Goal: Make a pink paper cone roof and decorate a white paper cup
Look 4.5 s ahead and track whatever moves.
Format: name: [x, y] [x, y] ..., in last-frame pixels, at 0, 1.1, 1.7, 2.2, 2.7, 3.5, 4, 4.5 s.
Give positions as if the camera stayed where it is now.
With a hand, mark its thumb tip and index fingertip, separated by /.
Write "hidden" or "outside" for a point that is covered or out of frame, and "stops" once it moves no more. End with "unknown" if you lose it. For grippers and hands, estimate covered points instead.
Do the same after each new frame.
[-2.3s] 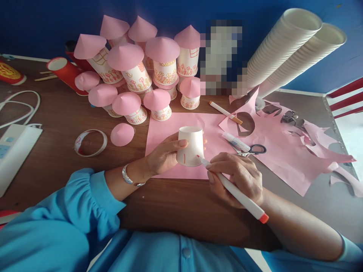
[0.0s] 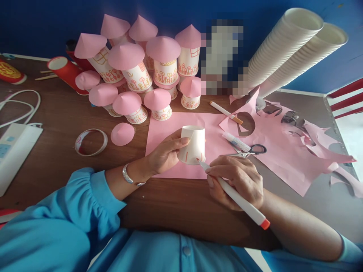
white marker with red-orange end: [234, 195] [231, 189] [230, 188] [231, 192] [224, 169] [237, 199] [241, 187] [240, 165]
left hand: [189, 138]/[201, 136] [188, 137]/[200, 135] [179, 129]/[197, 132] [180, 128]/[197, 131] [192, 153]/[201, 127] [201, 166]/[203, 127] [198, 162]/[201, 131] [198, 161]/[202, 134]
right hand: [212, 172]/[209, 178] [212, 169]/[209, 171] [213, 169]/[212, 167] [211, 176]/[206, 171] [205, 159]/[207, 150] [213, 178]/[213, 178] [217, 171]/[219, 171] [219, 158]/[219, 153]

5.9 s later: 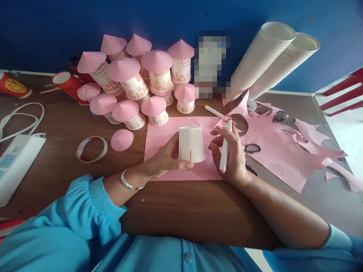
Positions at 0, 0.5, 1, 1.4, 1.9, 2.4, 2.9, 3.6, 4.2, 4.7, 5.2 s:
white marker with red-orange end: [226, 147] [232, 160] [234, 177] [233, 178] stops
right hand: [214, 145]/[214, 129] [221, 162]/[211, 137] [210, 167]/[210, 163] [208, 166]/[210, 165] stops

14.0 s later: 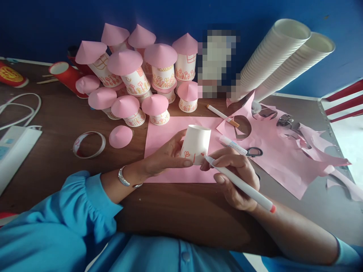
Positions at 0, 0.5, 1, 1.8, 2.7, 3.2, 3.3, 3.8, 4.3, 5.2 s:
white marker with red-orange end: [239, 183] [241, 184] [234, 195] stops
left hand: [196, 165]/[200, 135] [196, 168]/[199, 140] [201, 171]/[199, 147] [201, 171]/[199, 148] [201, 172]/[199, 148] [201, 172]/[200, 145] [201, 172]/[199, 147] [201, 173]/[198, 146] [201, 172]/[200, 145] [200, 171]/[200, 143]
right hand: [216, 177]/[214, 170] [214, 173]/[215, 169] [208, 173]/[205, 176] [206, 172]/[204, 175] [208, 174]/[205, 178] [206, 173]/[204, 176] stops

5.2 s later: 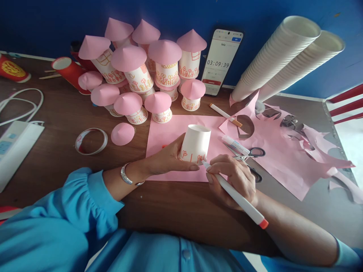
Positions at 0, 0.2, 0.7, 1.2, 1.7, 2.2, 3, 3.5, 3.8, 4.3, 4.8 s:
white marker with red-orange end: [235, 194] [234, 196] [234, 197] [233, 195] [233, 196] [241, 189] [236, 199] stops
left hand: [203, 170]/[202, 142] [203, 170]/[202, 144] [204, 171]/[202, 145] [203, 173]/[202, 142] [203, 172]/[203, 142] [202, 165]/[201, 141] [203, 170]/[205, 149] [204, 170]/[206, 152] stops

